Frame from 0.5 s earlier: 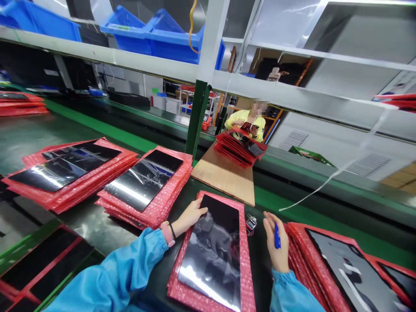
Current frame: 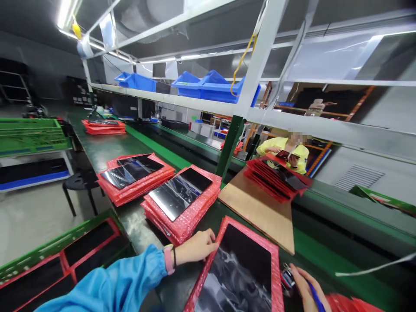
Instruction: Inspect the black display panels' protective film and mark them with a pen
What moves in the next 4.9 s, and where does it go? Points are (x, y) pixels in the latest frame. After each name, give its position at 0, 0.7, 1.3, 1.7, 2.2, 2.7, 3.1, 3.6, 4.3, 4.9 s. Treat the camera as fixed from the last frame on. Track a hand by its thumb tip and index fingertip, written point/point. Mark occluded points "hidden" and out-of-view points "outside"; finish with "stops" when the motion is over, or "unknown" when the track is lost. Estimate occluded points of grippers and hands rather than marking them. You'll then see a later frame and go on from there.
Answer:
black display panel with protective film: (239, 279) (234, 286) (238, 289) (190, 195) (185, 190) stops
red bubble wrap sleeve: (238, 279) (236, 289) (238, 297) (190, 201) (184, 194) stops
black display panel with protective film: hidden hidden hidden (237, 294) (237, 294) (237, 294) (237, 294) (237, 294) (239, 292) (256, 270)
left hand: (221, 246)/(216, 245) (226, 261)/(219, 249) (238, 258)/(239, 244) (190, 183)/(194, 177) (187, 171)/(187, 162) (224, 269)/(228, 259) (220, 263)/(224, 252) (225, 258)/(223, 243) (233, 244)/(229, 244) (260, 249)/(260, 233)

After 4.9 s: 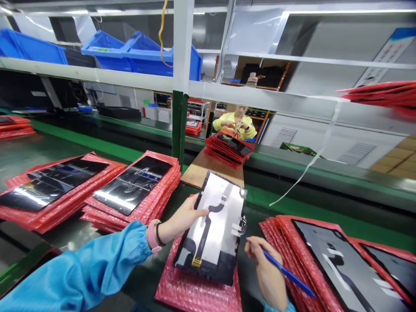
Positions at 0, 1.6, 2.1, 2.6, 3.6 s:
black display panel with protective film: (213, 227) (250, 192) (254, 191) (253, 188) (208, 157)
blue pen: (287, 272) (308, 222) (299, 226) (313, 237) (262, 216)
right hand: (250, 238)/(247, 239) (304, 205)/(260, 182) (293, 218)/(258, 190) (300, 205)/(265, 183) (245, 196)/(272, 173)

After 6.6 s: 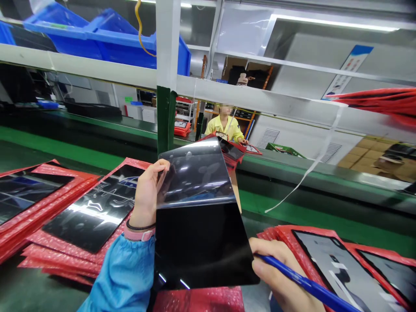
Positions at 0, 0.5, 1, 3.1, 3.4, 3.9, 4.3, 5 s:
black display panel with protective film: (200, 217) (201, 218) (206, 225) (261, 250) (266, 251) (268, 242) (263, 239) (257, 252)
blue pen: (307, 284) (317, 279) (315, 283) (391, 297) (366, 264) (331, 244) (333, 243) (335, 246)
left hand: (164, 167)/(164, 170) (164, 167)/(166, 172) (173, 170)/(173, 176) (217, 230)/(220, 201) (233, 247)/(207, 192) (248, 272)/(240, 214) (243, 257)/(243, 211) (223, 202)/(240, 192)
right hand: (255, 257)/(248, 259) (250, 236)/(250, 265) (254, 233)/(242, 240) (301, 265)/(314, 287) (318, 245)/(347, 263) (301, 224)/(318, 234) (300, 222)/(316, 229) (299, 213)/(310, 221)

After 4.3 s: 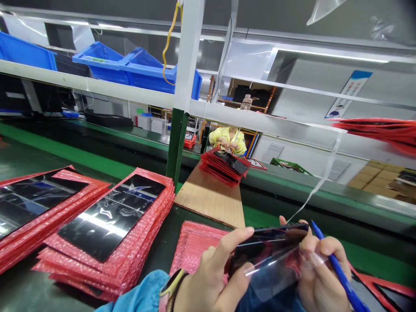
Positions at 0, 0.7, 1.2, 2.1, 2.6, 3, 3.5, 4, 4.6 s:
black display panel with protective film: (268, 260) (262, 274) (264, 276) (261, 276) (259, 276) (259, 281) (241, 298) (195, 303) (192, 304)
blue pen: (338, 269) (341, 273) (348, 277) (344, 274) (339, 270) (336, 267) (293, 253) (264, 265) (264, 270)
left hand: (249, 276)/(249, 229) (230, 218)/(246, 210) (234, 257)/(244, 211) (243, 265)/(241, 195) (236, 241)/(237, 193) (232, 225)/(234, 193) (227, 256)/(220, 209) (190, 250)/(180, 223) (174, 272)/(174, 259)
right hand: (305, 244)/(321, 253) (304, 235)/(316, 244) (303, 243)/(317, 240) (297, 238)/(310, 236) unknown

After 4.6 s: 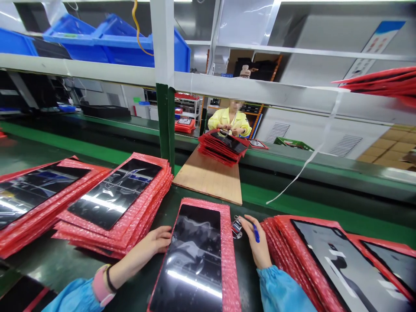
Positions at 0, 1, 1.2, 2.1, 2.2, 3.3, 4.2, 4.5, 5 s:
black display panel with protective film: (191, 260) (196, 259) (171, 236) (116, 191) (121, 191) (112, 190) stops
red bubble wrap sleeve: (195, 262) (193, 267) (166, 251) (116, 199) (112, 195) stops
black display panel with protective film: hidden hidden (194, 291) (194, 291) (194, 291) (194, 266) (227, 208) (217, 166) (251, 186)
blue pen: (256, 233) (229, 265) (237, 265) (244, 270) (245, 271) (248, 265) (302, 254) (291, 224) (295, 233)
left hand: (174, 237)/(174, 228) (192, 226)/(189, 215) (170, 205)/(172, 195) (116, 173)/(114, 164) (131, 176)/(130, 166) (195, 241)/(200, 227) (213, 191)/(212, 174) (211, 185)/(215, 187) (226, 224)/(243, 220)
right hand: (243, 220)/(245, 216) (217, 249)/(216, 237) (223, 245)/(223, 233) (225, 247)/(219, 254) (218, 250)/(220, 261) (224, 249)/(227, 263) (255, 211)/(258, 215) (263, 197)/(268, 182) (278, 216)/(255, 194)

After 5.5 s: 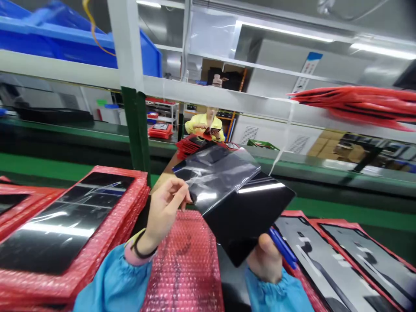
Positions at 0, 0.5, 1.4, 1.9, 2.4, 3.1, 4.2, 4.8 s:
black display panel with protective film: (234, 201) (212, 194) (192, 179) (189, 208) (189, 218) (199, 235) (196, 228) (195, 229)
blue pen: (282, 246) (275, 239) (260, 251) (278, 262) (289, 267) (259, 265) (254, 253) (256, 260)
left hand: (189, 187)/(189, 194) (156, 178)/(157, 178) (134, 173)/(135, 173) unknown
right hand: (259, 230)/(248, 204) (251, 220)/(245, 197) (224, 234)/(235, 196) (235, 231)/(238, 228) (239, 233)/(245, 254) (217, 242)/(220, 214) (216, 235)/(249, 208) (216, 233)/(253, 219)

